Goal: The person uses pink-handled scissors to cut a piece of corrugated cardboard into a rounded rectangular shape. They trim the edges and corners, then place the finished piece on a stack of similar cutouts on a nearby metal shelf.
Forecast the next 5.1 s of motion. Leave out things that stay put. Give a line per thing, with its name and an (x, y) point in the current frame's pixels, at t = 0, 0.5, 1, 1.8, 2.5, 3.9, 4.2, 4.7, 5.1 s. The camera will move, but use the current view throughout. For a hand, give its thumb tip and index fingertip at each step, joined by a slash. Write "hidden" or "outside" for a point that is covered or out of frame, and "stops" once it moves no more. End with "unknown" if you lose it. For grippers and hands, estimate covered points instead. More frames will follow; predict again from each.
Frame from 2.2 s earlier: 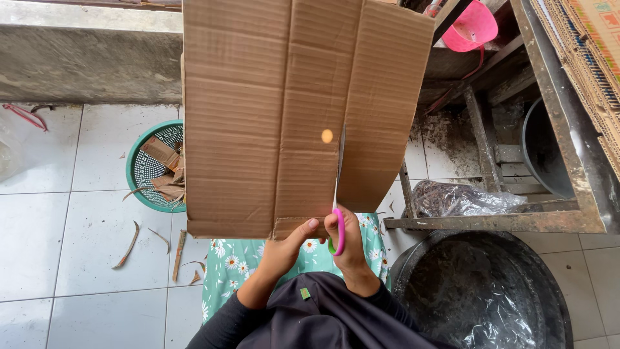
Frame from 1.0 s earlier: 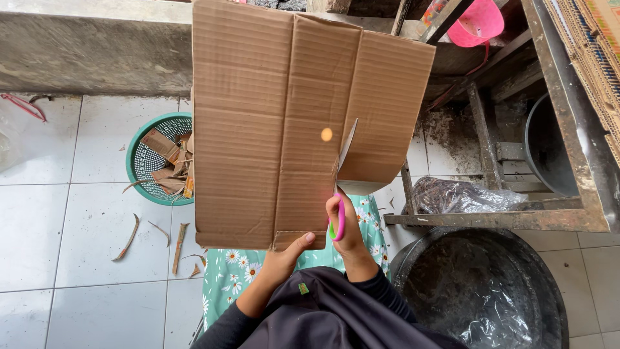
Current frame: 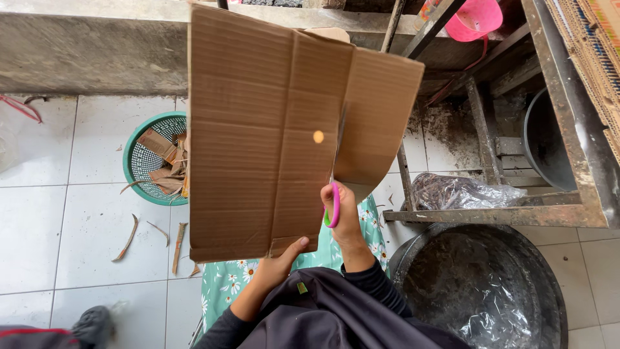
pink-handled scissors: (333, 178) (337, 176) (330, 157) (322, 134) (312, 110) (385, 166) (354, 161) (341, 171) (379, 161)
creased brown cardboard sheet: (279, 142) (277, 152) (253, 156) (241, 158) (227, 142) (209, 67) (279, 85) stops
long rectangular cardboard strip: hidden hidden hidden (347, 133) (328, 133) (343, 131) stops
left hand: (304, 244)/(306, 239) (300, 252)/(302, 248) (289, 252)/(288, 245) (276, 250)/(275, 244) (264, 236)/(264, 230) (289, 178)/(294, 167) (309, 186)/(318, 181) (311, 186)/(320, 178) (313, 183)/(323, 179)
right hand: (325, 187)/(328, 202) (326, 181)/(326, 196) (320, 162)/(320, 179) (314, 133)/(304, 142) (307, 109)/(303, 131) (341, 171)/(357, 165) (320, 178)/(340, 162) (329, 172)/(341, 174) (344, 174)/(348, 173)

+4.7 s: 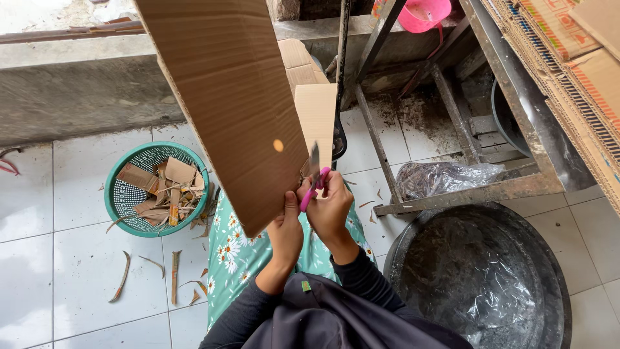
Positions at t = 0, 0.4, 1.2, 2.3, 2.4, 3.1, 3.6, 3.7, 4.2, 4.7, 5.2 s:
pink-handled scissors: (315, 176) (349, 161) (328, 152) (220, 145) (247, 139) (400, 168) (401, 189) (402, 191) (405, 192) (392, 191) (387, 190)
creased brown cardboard sheet: (237, 107) (239, 102) (167, 111) (47, 164) (95, 148) (263, 170) (291, 237) (292, 225) (290, 199) stops
left hand: (289, 195)/(297, 186) (291, 193)/(300, 187) (255, 188)/(263, 175) (166, 218)/(162, 207) (184, 216)/(183, 207) (192, 199)/(198, 190) (224, 226)/(229, 224) (220, 219)/(226, 215) (263, 204)/(260, 155) outside (539, 313)/(561, 279)
right hand: (304, 180)/(315, 180) (319, 179)/(322, 177) (297, 173)/(305, 166) (209, 155)/(208, 157) (235, 152)/(233, 155) (376, 174)/(377, 175) (381, 196)/(381, 200) (383, 196)/(383, 200) (384, 196)/(386, 200) (370, 201)/(374, 203) (366, 203)/(369, 204)

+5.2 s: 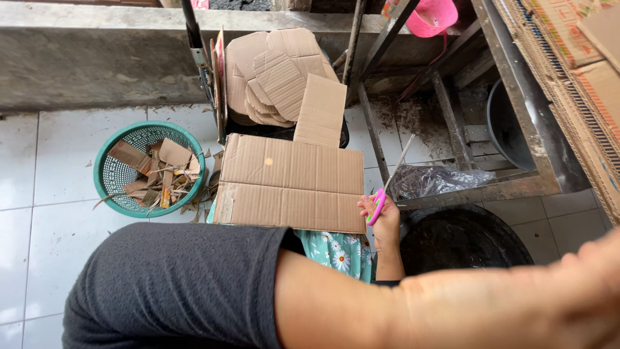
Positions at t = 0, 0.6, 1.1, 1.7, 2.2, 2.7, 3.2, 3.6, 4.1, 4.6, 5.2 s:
pink-handled scissors: (386, 188) (381, 191) (360, 210) (331, 234) (328, 224) (327, 218) (324, 218) (320, 225) (321, 220) (323, 217) (321, 210)
creased brown cardboard sheet: (291, 184) (291, 184) (293, 184) (266, 106) (287, 106) (293, 118) (287, 131) (290, 129) (282, 125) (292, 132) (297, 138)
left hand: (534, 307)/(559, 274) (395, 311)/(419, 289) (226, 189)/(210, 189) (194, 164)/(194, 153) (203, 158)/(204, 146) (212, 159)/(214, 153) (190, 204)/(233, 165) (295, 187)/(299, 185) (301, 182)/(302, 185) (304, 188)/(304, 195) (306, 199)/(307, 208)
right hand: (364, 199)/(366, 201) (361, 201)/(364, 204) (352, 221)/(338, 224) (318, 260)/(309, 247) (329, 244)/(314, 237) (328, 235)/(315, 234) (323, 231)/(315, 234) (314, 235)/(311, 235) (319, 235)/(311, 233) (319, 231)/(310, 229) (317, 228)/(308, 223)

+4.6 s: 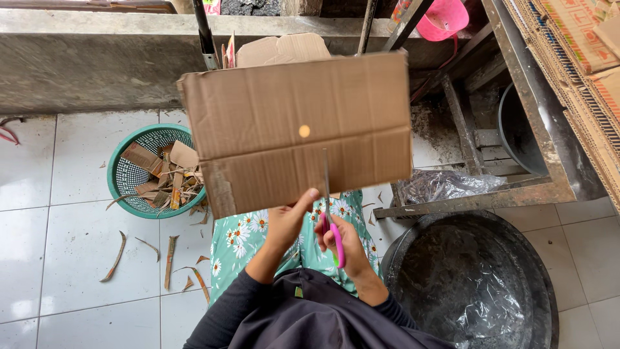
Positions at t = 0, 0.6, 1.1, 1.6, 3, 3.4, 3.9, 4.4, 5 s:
pink-handled scissors: (330, 219) (329, 213) (323, 211) (316, 209) (322, 212) (323, 210) (311, 207) (293, 195) (286, 189)
creased brown cardboard sheet: (300, 134) (306, 140) (296, 150) (289, 152) (285, 173) (283, 180) (264, 194) (243, 201) (236, 198)
left hand: (312, 190)/(312, 197) (314, 201)/(314, 210) (305, 212)/(306, 217) (294, 214)/(294, 217) (306, 232)/(310, 236) (306, 239)/(309, 246) (296, 246)/(298, 250) (285, 243)/(287, 247) (277, 241)/(279, 244)
right hand: (327, 233)/(317, 231) (325, 230)/(315, 225) (313, 222)/(309, 224) (330, 222)/(298, 228) (318, 222)/(309, 232) (320, 221)/(309, 220) (311, 212)/(307, 228) (293, 197)/(282, 214) (285, 190)/(281, 214)

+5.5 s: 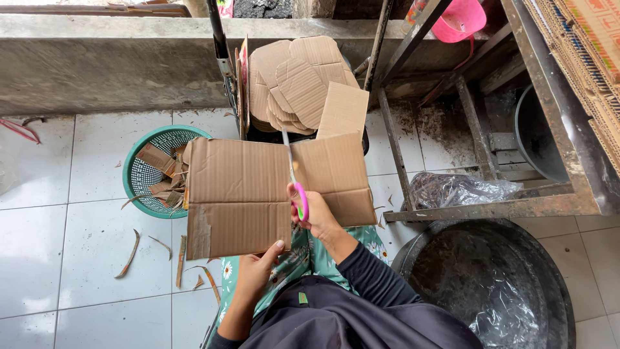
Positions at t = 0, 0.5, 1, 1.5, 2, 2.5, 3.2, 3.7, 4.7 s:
pink-handled scissors: (294, 182) (341, 166) (345, 177) (340, 206) (343, 210) (340, 210) (324, 221) (303, 214) (251, 194)
creased brown cardboard sheet: (238, 199) (256, 163) (246, 132) (240, 149) (265, 128) (258, 139) (232, 129) (204, 126) (148, 145)
left hand: (280, 245)/(282, 253) (266, 242)/(267, 220) (262, 180)/(257, 167) (197, 166)/(186, 155) (204, 155)/(219, 122) (190, 221)/(251, 178) (305, 189)/(295, 177) (279, 183)/(267, 164) (233, 192)/(228, 181)
right hand: (295, 183)/(293, 204) (319, 183)/(321, 183) (330, 187)/(320, 190) (332, 235)/(321, 213) (335, 237)/(334, 230) (339, 226)/(327, 229) (312, 239)/(314, 235) (295, 233)/(300, 237) (239, 203)/(240, 206)

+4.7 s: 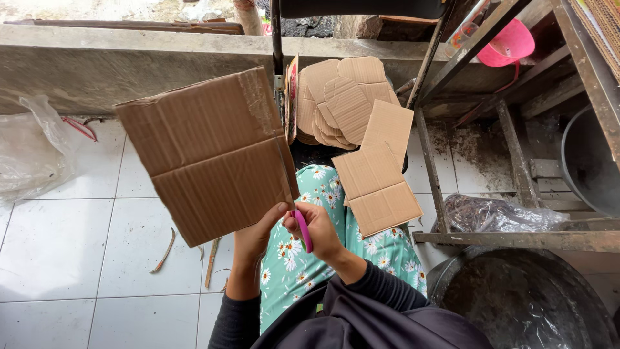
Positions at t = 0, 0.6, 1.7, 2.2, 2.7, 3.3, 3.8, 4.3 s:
pink-handled scissors: (295, 208) (283, 195) (258, 182) (242, 175) (253, 172) (256, 188) (249, 197) (250, 177)
creased brown cardboard sheet: (208, 155) (194, 172) (179, 190) (167, 192) (147, 177) (157, 177) (149, 190) (175, 183)
thin cardboard trimming: (289, 170) (279, 169) (264, 174) (256, 171) (262, 170) (265, 190) hidden hidden
left hand: (281, 205)/(276, 194) (274, 220)/(268, 206) (260, 232)/(255, 216) (228, 242)/(222, 229) (178, 242)/(170, 226) (200, 216)/(193, 193) (226, 183)/(222, 176) (233, 215)/(226, 202)
right hand: (285, 216)/(283, 219) (278, 208)/(280, 199) (250, 196)/(257, 199) (238, 190)/(243, 194) (250, 190)/(265, 188) (251, 201)/(258, 204) (246, 208)/(249, 211) (245, 191)/(247, 194)

